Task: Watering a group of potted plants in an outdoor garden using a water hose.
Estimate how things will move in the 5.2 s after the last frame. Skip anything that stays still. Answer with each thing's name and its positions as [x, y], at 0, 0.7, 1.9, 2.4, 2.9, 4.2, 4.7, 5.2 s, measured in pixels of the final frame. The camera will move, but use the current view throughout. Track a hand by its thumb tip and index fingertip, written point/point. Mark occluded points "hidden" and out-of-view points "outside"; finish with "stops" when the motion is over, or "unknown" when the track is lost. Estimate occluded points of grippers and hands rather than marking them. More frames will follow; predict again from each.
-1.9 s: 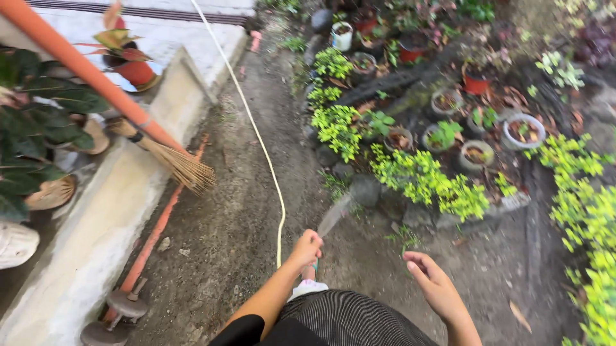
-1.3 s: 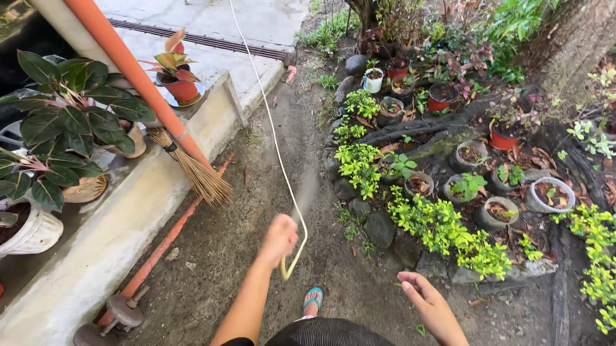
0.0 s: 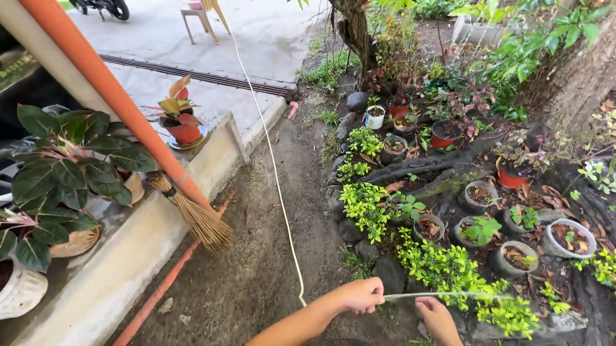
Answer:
pale yellow garden hose: [280, 195] [284, 181] [279, 192] [279, 195] [278, 198] [280, 202] [276, 199] [277, 197]
left hand: [382, 303]/[378, 300] [405, 291]/[400, 289] [421, 266]/[416, 265] [385, 281]/[388, 280] [359, 289]/[361, 288] [361, 296]/[362, 295] [307, 261]/[306, 262] [332, 289]/[333, 288]
right hand: [417, 303]/[417, 301] [458, 282]/[456, 283] [370, 285]/[363, 283] [373, 299]/[369, 292] [428, 302]/[432, 297] [445, 313]/[445, 313] [429, 301]/[431, 299] [427, 298]/[426, 298]

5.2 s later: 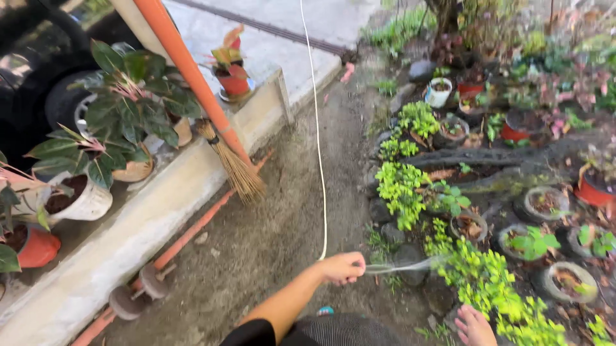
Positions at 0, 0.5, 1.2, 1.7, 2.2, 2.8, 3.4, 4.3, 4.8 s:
pale yellow garden hose: [321, 168] [322, 173] [338, 175] [342, 179] [333, 177] [330, 176] [331, 169] [327, 179] [338, 177]
left hand: [361, 271]/[362, 270] [392, 295]/[393, 295] [377, 262]/[376, 262] [385, 257]/[384, 257] [381, 275]/[380, 274] [385, 293]/[386, 292] [387, 263]/[385, 264] [379, 271]/[378, 271] [385, 274]/[383, 274]
right hand: [464, 305]/[463, 304] [480, 329]/[482, 327] outside outside [505, 324]/[499, 316] [501, 325]/[495, 317] [498, 343]/[494, 334] [496, 324]/[491, 317] outside/[497, 343]

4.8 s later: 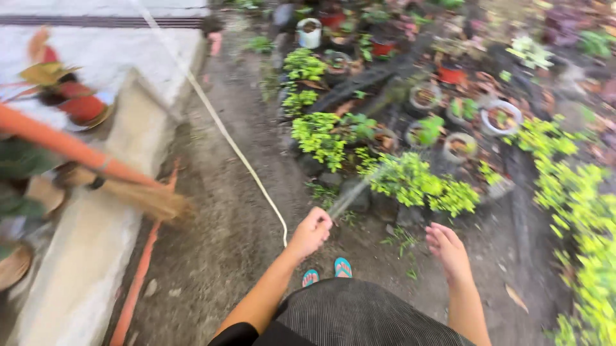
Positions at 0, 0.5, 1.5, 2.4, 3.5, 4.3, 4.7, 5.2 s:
pale yellow garden hose: [244, 161] [233, 163] [269, 159] [279, 169] [294, 179] [293, 180] [291, 179] [280, 177]
left hand: [332, 225]/[331, 227] [342, 223]/[340, 223] [349, 235]/[347, 235] [369, 238]/[366, 237] [384, 251]/[382, 249] [377, 242]/[376, 239] [377, 239]/[377, 235] [371, 240]/[370, 237]
right hand: [437, 230]/[432, 224] [452, 235]/[448, 231] [461, 275]/[457, 268] [470, 302]/[467, 293] [472, 313]/[468, 303] [468, 309]/[465, 299] [470, 309]/[467, 300] [467, 304]/[464, 294]

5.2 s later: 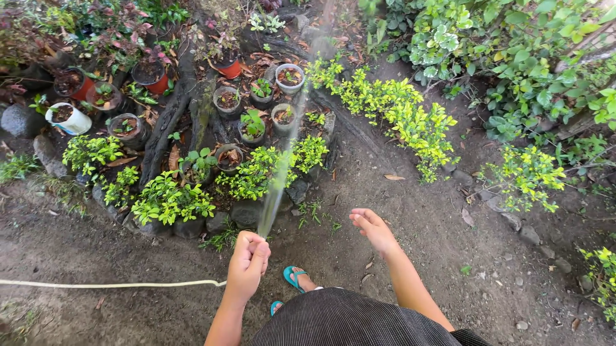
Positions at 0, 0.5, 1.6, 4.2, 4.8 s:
pale yellow garden hose: [130, 285] [124, 279] [71, 324] [319, 265] [312, 289]
left hand: [264, 246]/[262, 245] [264, 251]/[262, 249] [257, 247]/[254, 248] [424, 260]/[419, 257] [327, 190]/[333, 196]
right hand: [357, 216]/[352, 212] [352, 217]/[347, 212] [295, 245]/[287, 235] [528, 191]/[523, 190] [381, 236]/[387, 247]

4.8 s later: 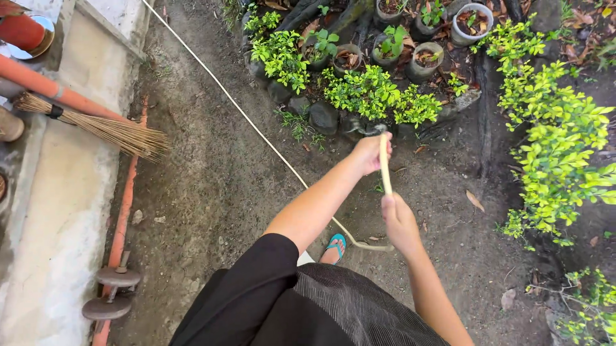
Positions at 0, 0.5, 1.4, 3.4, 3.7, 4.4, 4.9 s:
pale yellow garden hose: [303, 183] [318, 190] [282, 203] [334, 328] outside [278, 336] [288, 314]
left hand: [390, 133]/[390, 141] [363, 100]/[371, 107] [235, 149]/[245, 131] outside outside [181, 291]/[192, 285] [213, 278]/[220, 273]
right hand: [388, 198]/[384, 212] [362, 188]/[363, 198] [344, 222]/[342, 215] unknown

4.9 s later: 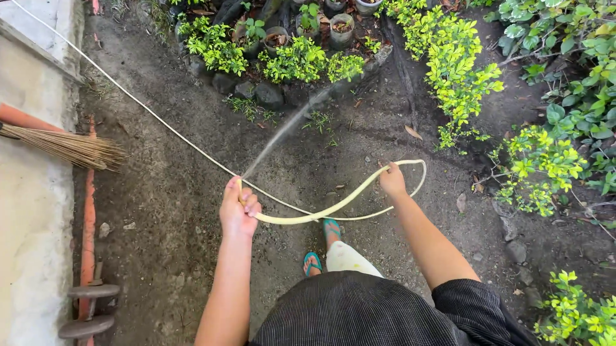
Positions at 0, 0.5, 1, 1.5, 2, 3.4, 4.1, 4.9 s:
pale yellow garden hose: [308, 218] [356, 172] [348, 136] [293, 114] [305, 100] [356, 99] [291, 119] [297, 154]
left hand: [234, 184]/[239, 179] [322, 128]/[322, 123] [310, 102]/[306, 99] [235, 85]/[237, 83] [281, 74]/[274, 71] [357, 63]/[358, 59] [242, 95]/[235, 93] [245, 126]/[245, 125]
right hand: [385, 171]/[392, 160] [366, 104]/[366, 106] [339, 76]/[340, 70] [340, 111]/[338, 111] [315, 106]/[310, 111] [353, 18]/[343, 24] [387, 53]/[379, 55] [394, 64]/[386, 64]

